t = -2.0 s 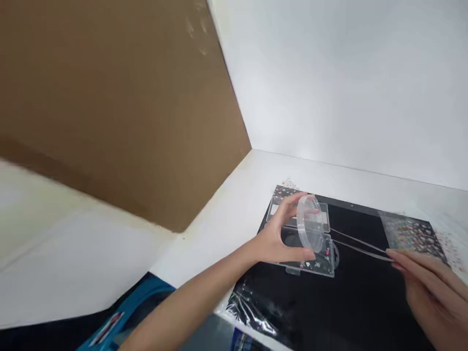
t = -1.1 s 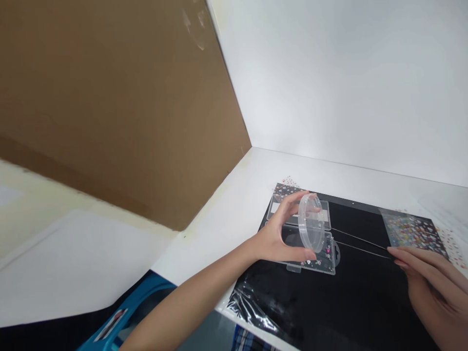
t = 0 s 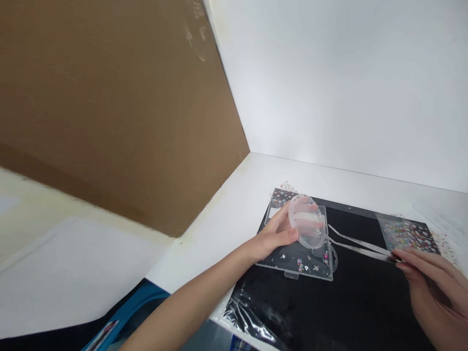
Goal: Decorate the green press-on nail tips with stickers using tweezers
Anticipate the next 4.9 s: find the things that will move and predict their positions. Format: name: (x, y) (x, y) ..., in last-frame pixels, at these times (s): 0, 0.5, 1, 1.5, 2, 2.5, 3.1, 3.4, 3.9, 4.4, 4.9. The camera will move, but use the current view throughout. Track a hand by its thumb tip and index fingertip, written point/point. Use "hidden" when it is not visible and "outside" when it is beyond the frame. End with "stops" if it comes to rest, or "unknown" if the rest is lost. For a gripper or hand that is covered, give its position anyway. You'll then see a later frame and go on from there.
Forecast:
round clear plastic container: (307, 221) (295, 203) (288, 196) (290, 198) stops
curved metal tweezers: (371, 250) (374, 249) (371, 247) (367, 236) (372, 237) stops
left hand: (299, 233)/(311, 199) (283, 204)/(298, 188) (278, 197)/(291, 181) (281, 200)/(292, 184) stops
right hand: (406, 263)/(393, 258) (398, 257)/(387, 251) (388, 248)/(381, 246) (382, 240)/(376, 237) (390, 239)/(384, 236) (386, 241)/(379, 238) (385, 241)/(380, 237) (387, 240)/(381, 237) stops

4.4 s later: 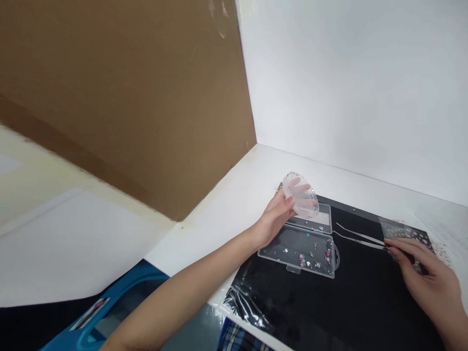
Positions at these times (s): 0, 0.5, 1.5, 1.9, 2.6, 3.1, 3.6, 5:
round clear plastic container: (301, 195) (301, 195) (323, 228) (324, 227) (328, 244) (329, 249) (331, 259) (334, 280)
curved metal tweezers: (374, 243) (375, 243) (377, 244) (374, 245) (376, 246) (378, 246) (380, 247) (390, 256)
left hand: (295, 195)/(304, 180) (294, 196)/(304, 180) (314, 239)/(327, 205) (317, 237)/(327, 207) (323, 262)/(331, 222) (321, 255)/(335, 231) (322, 257)/(341, 243) (330, 262)/(344, 275)
right hand: (392, 248)/(385, 243) (392, 247)/(385, 243) (393, 255)/(380, 244) (392, 256)/(380, 245) (394, 257)/(382, 243) (397, 257)/(383, 243) (400, 258)/(387, 242) (410, 265)/(423, 258)

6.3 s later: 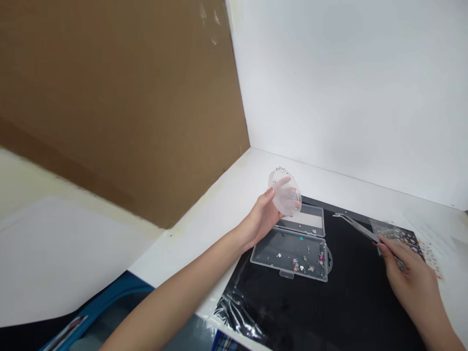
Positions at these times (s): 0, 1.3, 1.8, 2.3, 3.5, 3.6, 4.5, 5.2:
round clear plastic container: (285, 192) (275, 183) (277, 184) (276, 184) (277, 186) (277, 185) (277, 186) (281, 189)
curved metal tweezers: (369, 235) (355, 231) (351, 233) (362, 237) (369, 236) (368, 238) (372, 242) (366, 240)
left hand: (273, 185)/(294, 179) (265, 177)/(277, 171) (266, 179)/(279, 172) (267, 179)/(279, 173) (266, 180)/(279, 175) (267, 180)/(279, 176) (267, 181)/(280, 176) (277, 186)/(280, 174)
right hand: (381, 249)/(374, 239) (369, 242)/(360, 235) (362, 247)/(352, 237) (376, 250)/(366, 241) (386, 247)/(376, 245) (384, 249)/(373, 246) (389, 250)/(378, 251) (377, 244)/(379, 244)

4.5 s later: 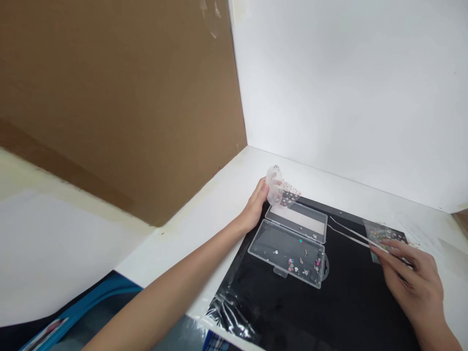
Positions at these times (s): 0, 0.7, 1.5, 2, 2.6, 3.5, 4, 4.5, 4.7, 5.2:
round clear plastic container: (274, 185) (277, 188) (238, 225) (232, 204) stops
curved metal tweezers: (365, 242) (359, 240) (364, 241) (372, 238) (369, 238) (368, 238) (374, 237) (387, 234) (390, 237) (401, 242)
clear hinged case with nail decorations: (291, 242) (291, 242) (291, 242) (291, 242) (291, 242) (291, 242) (316, 241) (314, 242) (321, 244) (323, 248)
left hand: (264, 180)/(277, 175) (274, 185)/(277, 174) (244, 238)/(225, 213) (251, 265)/(243, 234) (260, 260)/(236, 236) (294, 202)/(286, 203) (295, 205)/(293, 201) (295, 203)/(288, 192) (306, 196)/(294, 192) (305, 200)/(295, 195)
right hand: (381, 250)/(371, 251) (370, 244)/(371, 244) (372, 244)/(369, 243) (384, 241)/(380, 236) (382, 241)/(377, 236) (377, 238)/(370, 234) (385, 238)/(372, 234) (401, 242)/(390, 235) (409, 244)/(393, 239) (420, 251)/(405, 245)

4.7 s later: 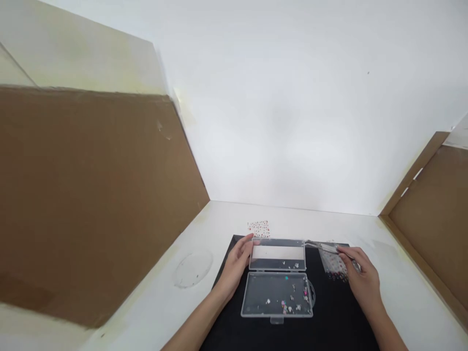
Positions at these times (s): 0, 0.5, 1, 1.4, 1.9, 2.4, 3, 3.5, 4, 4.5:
curved metal tweezers: (331, 250) (339, 251) (338, 252) (340, 251) (347, 245) (355, 238) (352, 236) (335, 248) (332, 257) (330, 256)
clear hinged case with nail decorations: (278, 279) (277, 281) (280, 290) (279, 288) (277, 288) (276, 286) (273, 290) stops
left hand: (256, 237)/(254, 235) (253, 242)/(254, 237) (257, 247)/(259, 240) (258, 246)/(259, 243) (259, 245)/(258, 243) (257, 243)/(257, 243) (256, 242)/(263, 247) (256, 241)/(259, 247) (252, 242)/(258, 245) (251, 242)/(256, 245)
right hand: (341, 251)/(336, 250) (348, 254)/(345, 253) (344, 254)/(345, 246) (345, 252)/(347, 243) (354, 246)/(358, 240) (359, 245)/(362, 243) (355, 244)/(351, 247) (337, 253)/(335, 252) (335, 257)/(331, 259) (346, 262)/(333, 264)

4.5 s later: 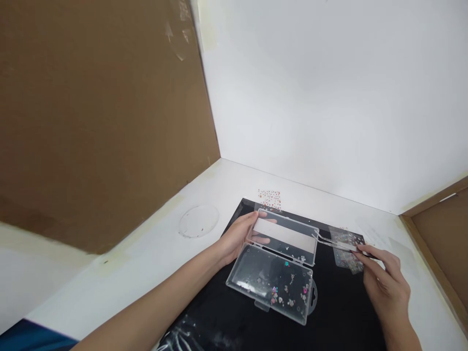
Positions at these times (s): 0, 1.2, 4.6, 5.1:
curved metal tweezers: (348, 247) (355, 240) hidden hidden
clear hinged case with nail decorations: (277, 265) (271, 261) (271, 293) (280, 281)
left hand: (261, 211)/(266, 215) (254, 208)/(262, 213) (269, 224)/(273, 230) (258, 219)/(252, 194)
right hand: (366, 258)/(351, 256) (366, 251)/(359, 250) unknown

